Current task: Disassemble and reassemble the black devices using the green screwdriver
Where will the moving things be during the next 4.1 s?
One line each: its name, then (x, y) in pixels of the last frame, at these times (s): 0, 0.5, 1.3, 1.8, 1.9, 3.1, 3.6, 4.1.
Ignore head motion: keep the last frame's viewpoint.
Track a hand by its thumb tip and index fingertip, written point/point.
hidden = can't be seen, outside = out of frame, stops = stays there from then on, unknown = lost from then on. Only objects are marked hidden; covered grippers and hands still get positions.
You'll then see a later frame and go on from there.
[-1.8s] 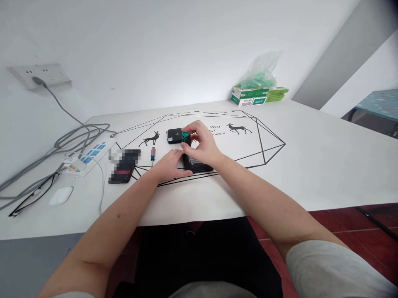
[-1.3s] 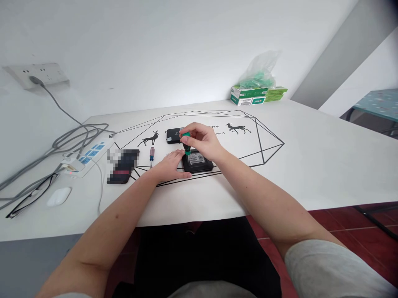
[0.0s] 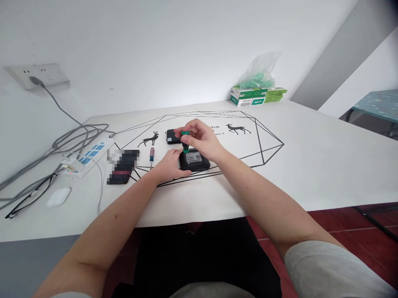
green and black screwdriver: (185, 144) (186, 144) (185, 144) (186, 142) (186, 141) (194, 133) (211, 132) hidden
small red and blue screwdriver: (152, 156) (152, 156) (152, 156) (152, 156) (152, 156) hidden hidden (163, 146)
left hand: (192, 173)/(188, 152) (192, 172)/(187, 154) (193, 173)/(188, 153) (192, 173)/(187, 154) (192, 173)/(187, 153) (163, 152)/(167, 153) (155, 150)/(154, 153) (155, 134)/(155, 139)
right hand: (181, 137)/(186, 132) (185, 133)/(178, 132) (187, 134)/(178, 131) (180, 139)/(182, 128) (181, 138)/(183, 127) (192, 125)/(196, 116) (210, 138)/(209, 133) (189, 162)/(185, 151)

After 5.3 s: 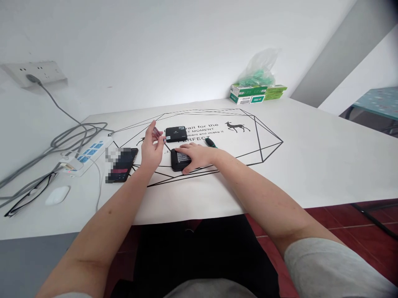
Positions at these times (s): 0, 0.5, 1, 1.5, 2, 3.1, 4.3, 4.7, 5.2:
small red and blue screwdriver: (160, 139) (157, 139) (162, 137) (153, 140) (152, 144) (159, 146) (156, 149) (156, 149) hidden
black device case shell: (184, 164) (184, 163) (183, 164) (183, 164) (183, 163) (184, 166) (185, 161) (191, 165) (189, 156)
left hand: (163, 137)/(156, 123) (165, 143)/(143, 124) (167, 141)/(155, 124) (160, 140)/(142, 130) (158, 143)/(142, 134) (164, 148)/(154, 138) (178, 170)/(178, 144) (182, 172)/(177, 140) (181, 166)/(180, 152)
right hand: (183, 174)/(174, 150) (184, 174)/(174, 149) (183, 175)/(173, 150) (183, 175)/(173, 150) (183, 175)/(173, 149) (190, 176)/(172, 154) (181, 170)/(171, 151) (182, 167)/(174, 149) (189, 158)/(186, 144)

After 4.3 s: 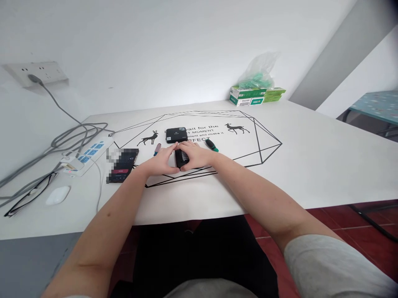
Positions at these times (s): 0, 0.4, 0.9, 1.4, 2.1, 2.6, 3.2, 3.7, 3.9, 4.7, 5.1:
green and black screwdriver: (213, 147) (213, 147) (213, 147) (213, 147) (213, 147) (213, 147) (217, 148) (219, 148) (220, 148) stops
black device cover with label and metal plate: (187, 157) (188, 156) (187, 160) (199, 170) (194, 173) stops
black device case shell: (186, 162) (192, 166) (190, 157) (187, 155) (187, 153) (187, 154) (188, 154) (188, 154) (188, 151) (180, 152) (180, 151)
green circuit board: hidden hidden (184, 154) (187, 153) (185, 152) (185, 152) (188, 153) (181, 145) (180, 143) (181, 143) (202, 145)
left hand: (178, 170)/(179, 145) (183, 172)/(177, 141) (182, 167)/(181, 153) (180, 165)/(178, 150) (180, 160)/(179, 152) (181, 159)/(179, 143) (175, 152)/(179, 149) (172, 147)/(174, 146) (172, 146)/(174, 146) (171, 147)/(173, 145) (172, 151)/(172, 141)
right hand: (182, 170)/(172, 151) (183, 167)/(174, 149) (191, 159)/(187, 145) (214, 177)/(204, 160) (184, 157)/(186, 154) (180, 154)/(179, 154) (181, 143)/(180, 144) (213, 140)/(214, 138) (212, 141)/(213, 138) (190, 129)/(190, 139) (204, 135)/(203, 132)

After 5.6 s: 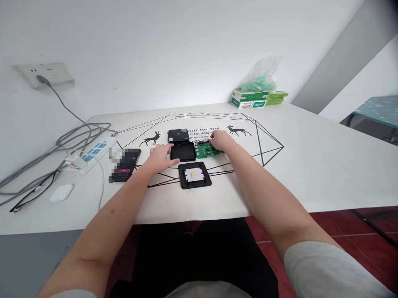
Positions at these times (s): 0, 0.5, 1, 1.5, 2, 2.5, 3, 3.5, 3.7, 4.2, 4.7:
green and black screwdriver: (226, 151) (229, 151) (200, 134) (181, 144) (184, 142) (183, 144) (183, 145) (185, 149) stops
left hand: (178, 159)/(175, 147) (180, 158)/(177, 151) (190, 187)/(185, 174) (188, 184)/(184, 171) (188, 185)/(183, 172) (188, 184)/(183, 171) (188, 185)/(183, 170) (188, 181)/(187, 159) stops
right hand: (212, 142)/(211, 139) (216, 143)/(223, 137) (196, 131)/(197, 122) (178, 145)/(175, 133) (179, 144)/(176, 131) (178, 145)/(176, 133) (175, 147)/(178, 136) (183, 138)/(178, 135) (184, 135)/(178, 133) (184, 132)/(180, 136) (182, 136)/(179, 132)

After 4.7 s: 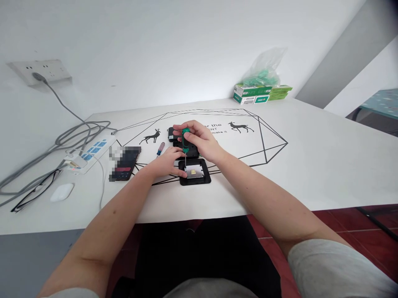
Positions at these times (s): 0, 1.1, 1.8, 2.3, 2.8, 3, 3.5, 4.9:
left hand: (189, 177)/(189, 158) (189, 178)/(189, 159) (188, 178)/(189, 159) (189, 177)/(188, 159) (188, 177)/(189, 159) (188, 178)/(188, 159) (188, 177)/(189, 158) (183, 165)/(188, 154)
right hand: (182, 133)/(179, 129) (186, 133)/(177, 131) (176, 141)/(187, 130) (190, 132)/(178, 131) (178, 141)/(184, 129) (185, 136)/(179, 129) (181, 138)/(179, 128) (184, 139)/(184, 129)

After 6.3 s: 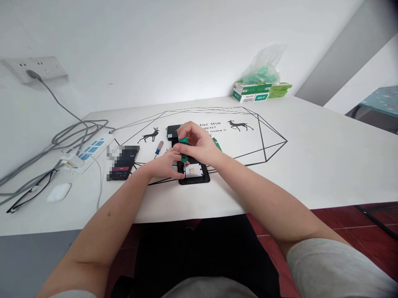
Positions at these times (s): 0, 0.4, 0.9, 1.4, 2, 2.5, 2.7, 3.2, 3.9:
left hand: (185, 178)/(187, 167) (184, 178)/(187, 166) (185, 178)/(189, 162) (185, 178)/(190, 156) stops
right hand: (173, 147)/(181, 140) (182, 144)/(172, 140) (181, 137)/(176, 142) (180, 141)/(178, 138) (179, 147)/(184, 136) (181, 138)/(172, 140) (180, 136)/(175, 138) (180, 138)/(175, 134) (177, 143)/(182, 131)

